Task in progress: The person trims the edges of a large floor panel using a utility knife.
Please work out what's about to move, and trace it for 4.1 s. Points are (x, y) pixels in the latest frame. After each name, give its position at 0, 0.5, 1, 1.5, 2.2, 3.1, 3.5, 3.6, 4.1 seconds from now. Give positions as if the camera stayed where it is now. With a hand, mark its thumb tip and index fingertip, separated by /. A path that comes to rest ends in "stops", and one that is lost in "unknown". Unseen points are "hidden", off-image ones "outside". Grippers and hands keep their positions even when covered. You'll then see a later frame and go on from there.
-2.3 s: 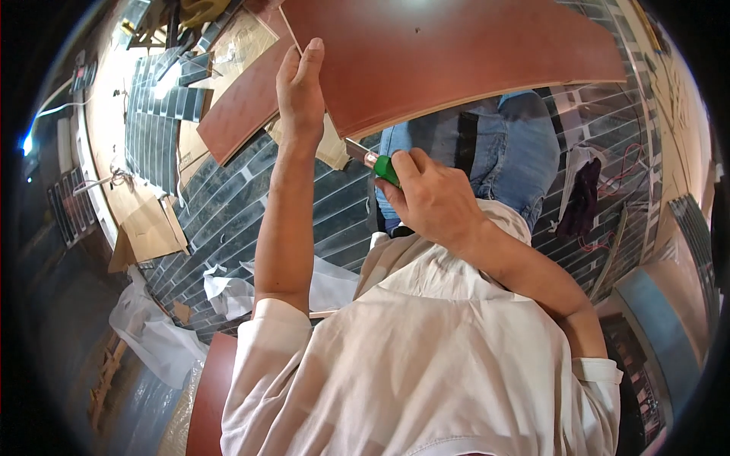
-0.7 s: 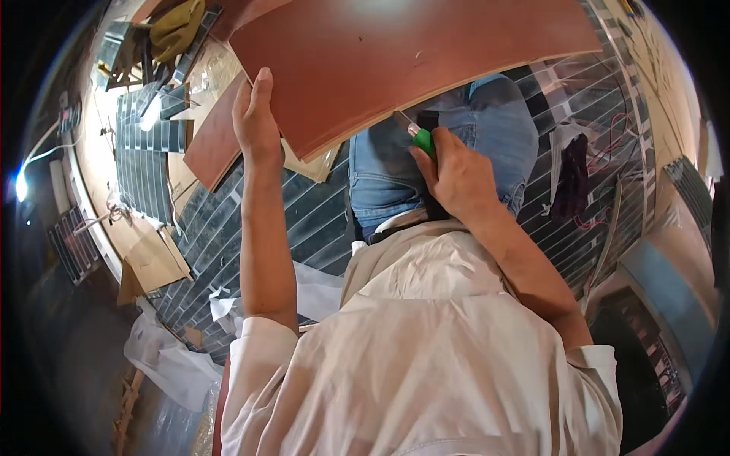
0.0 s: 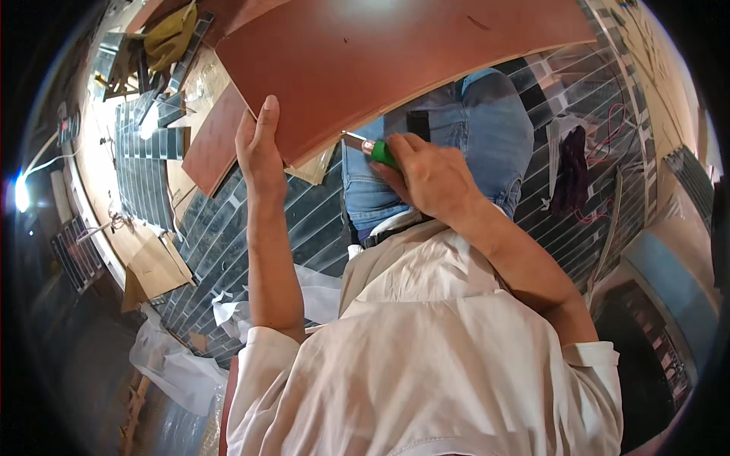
long reddish-brown floor panel: (416, 25) (423, 20) (428, 16) (427, 20) (428, 20) (427, 14) (431, 13) (427, 14) (426, 18)
green and yellow utility knife: (383, 153) (434, 122) (478, 104) (410, 137) (436, 123) (485, 94) (547, 80) (549, 85) (513, 83)
left hand: (271, 97)/(279, 84) (265, 98)/(273, 88) (260, 100)/(265, 91) (273, 110)/(276, 111) (270, 109)/(272, 104) (266, 113)/(264, 106) (258, 118)/(254, 113) (256, 120)/(254, 114) (261, 120)/(259, 119)
right hand: (379, 165)/(397, 155) (430, 134)/(445, 125) (470, 116)/(484, 111) (406, 147)/(425, 138) (433, 130)/(449, 123) (482, 101)/(492, 93) (537, 79)/(545, 86) (540, 83)/(548, 89) (508, 89)/(517, 87)

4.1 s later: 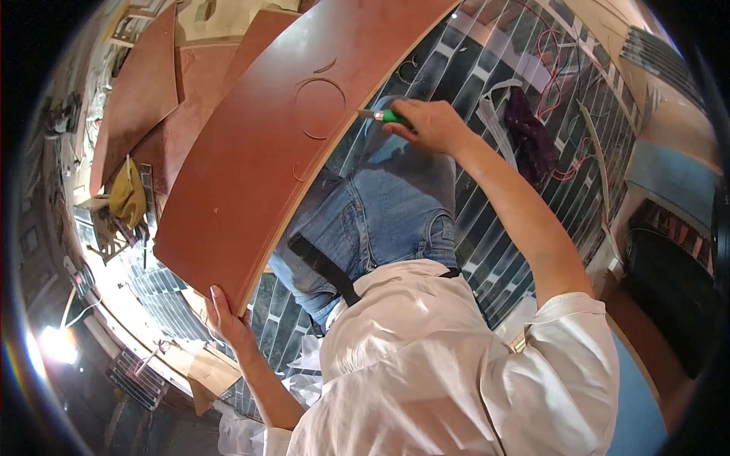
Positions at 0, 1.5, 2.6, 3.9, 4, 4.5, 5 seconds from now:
long reddish-brown floor panel: (283, 108) (331, 57) (273, 142) (279, 142) stops
green and yellow utility knife: (392, 117) (461, 105) (354, 154) (375, 161) (377, 154) (383, 118) (416, 53)
left hand: (211, 289)/(214, 278) (240, 67)/(220, 60) (199, 213)/(212, 230) (198, 223)/(213, 245) stops
right hand: (388, 129)/(401, 116) (455, 105)/(462, 94) (343, 174)/(346, 165) (372, 179)/(387, 151) (374, 170)/(388, 143) (378, 137)/(391, 110) (403, 68)/(424, 57)

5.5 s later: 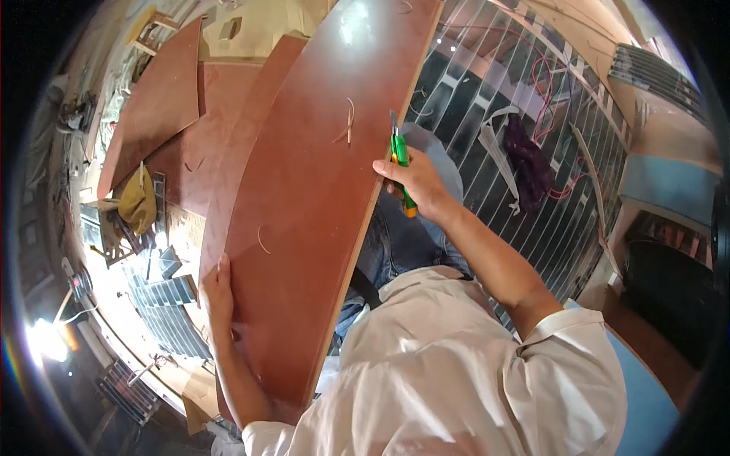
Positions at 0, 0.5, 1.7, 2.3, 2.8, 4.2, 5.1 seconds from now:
long reddish-brown floor panel: (317, 177) (316, 183) (323, 187) (319, 180) (316, 179) (333, 181) (358, 145)
green and yellow utility knife: (400, 157) (410, 183) (415, 192) (428, 139) (427, 118) (453, 139) (535, 59)
left hand: (219, 252)/(229, 266) (254, 152)/(238, 143) (261, 150)/(244, 148) (260, 151)/(242, 168) (256, 154)/(240, 170) (279, 146)/(254, 162) (278, 151)/(259, 162)
right hand: (376, 162)/(388, 169) (402, 192)/(414, 180) (414, 201)/(420, 184) (426, 148)/(431, 132) (423, 127)/(426, 107) (448, 145)/(457, 133) (519, 50)/(522, 62)

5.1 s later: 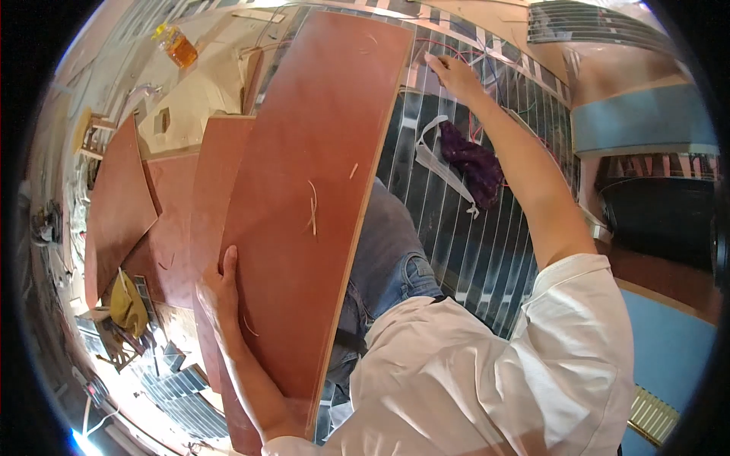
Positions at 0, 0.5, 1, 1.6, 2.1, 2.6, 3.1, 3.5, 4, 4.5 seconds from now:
long reddish-brown floor panel: (299, 217) (299, 222) (279, 261) (280, 253) (292, 231) (288, 229) (289, 232) stops
green and yellow utility knife: (443, 65) (412, 131) (391, 204) (388, 181) (457, 117) (437, 102) (441, 101) (440, 107) (445, 111) (441, 139)
left hand: (231, 246)/(220, 258) (224, 262)/(221, 280) (225, 314)/(228, 328) (226, 313)/(228, 328) (231, 313)/(231, 323) stops
right hand: (423, 63)/(431, 72) (395, 121)/(391, 127) (381, 213)/(389, 196) (382, 186)/(400, 173) (444, 92)/(441, 102) (424, 73)/(427, 91) (424, 71)/(430, 90) (429, 77)/(434, 96) (430, 79)/(435, 98) (425, 104)/(431, 123)

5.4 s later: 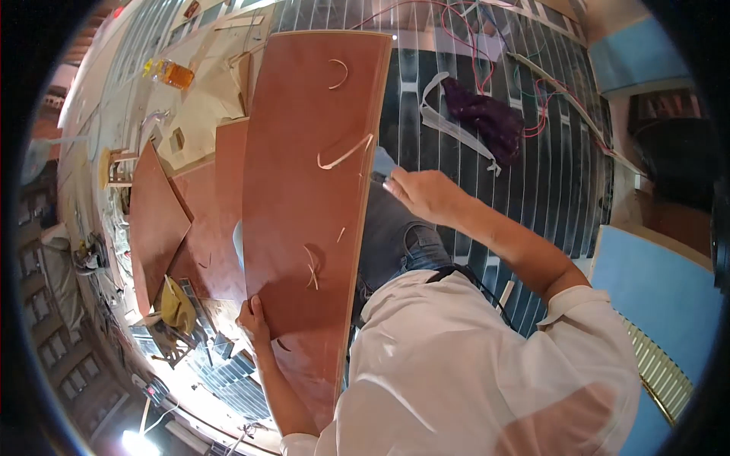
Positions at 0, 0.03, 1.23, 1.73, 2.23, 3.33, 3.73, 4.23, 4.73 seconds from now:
green and yellow utility knife: (397, 187) (397, 192) (464, 34) (482, 42) (460, 52) (459, 9) (448, 21) (439, 23) (476, 117)
left hand: (254, 296)/(256, 302) (255, 295)/(257, 301) (253, 303)/(257, 311) (249, 307)/(256, 313) (248, 307)/(256, 314) (249, 311)/(258, 317) stops
right hand: (389, 185)/(403, 180) (387, 196)/(402, 190) (422, 30)/(425, 38) (455, 29)/(453, 38) (446, 77)/(458, 61) (424, 39)/(418, 43) (424, 46)/(426, 48) (430, 42)/(436, 51) (457, 105)/(464, 113)

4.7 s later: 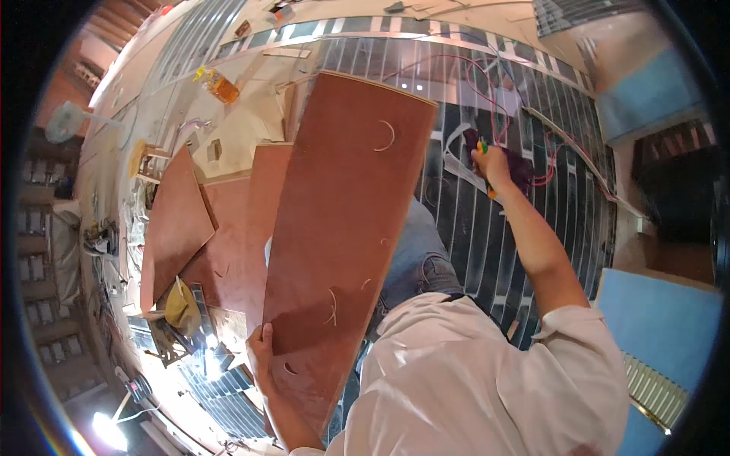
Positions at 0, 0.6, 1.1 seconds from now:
long reddish-brown floor panel: (336, 239) (292, 275) (230, 309)
green and yellow utility knife: (486, 162) (461, 273) hidden
left hand: (267, 326)/(268, 334) (266, 389)/(259, 401) (221, 362)/(207, 383)
right hand: (470, 153)/(476, 160) (446, 210)/(456, 205) (275, 103)/(290, 66)

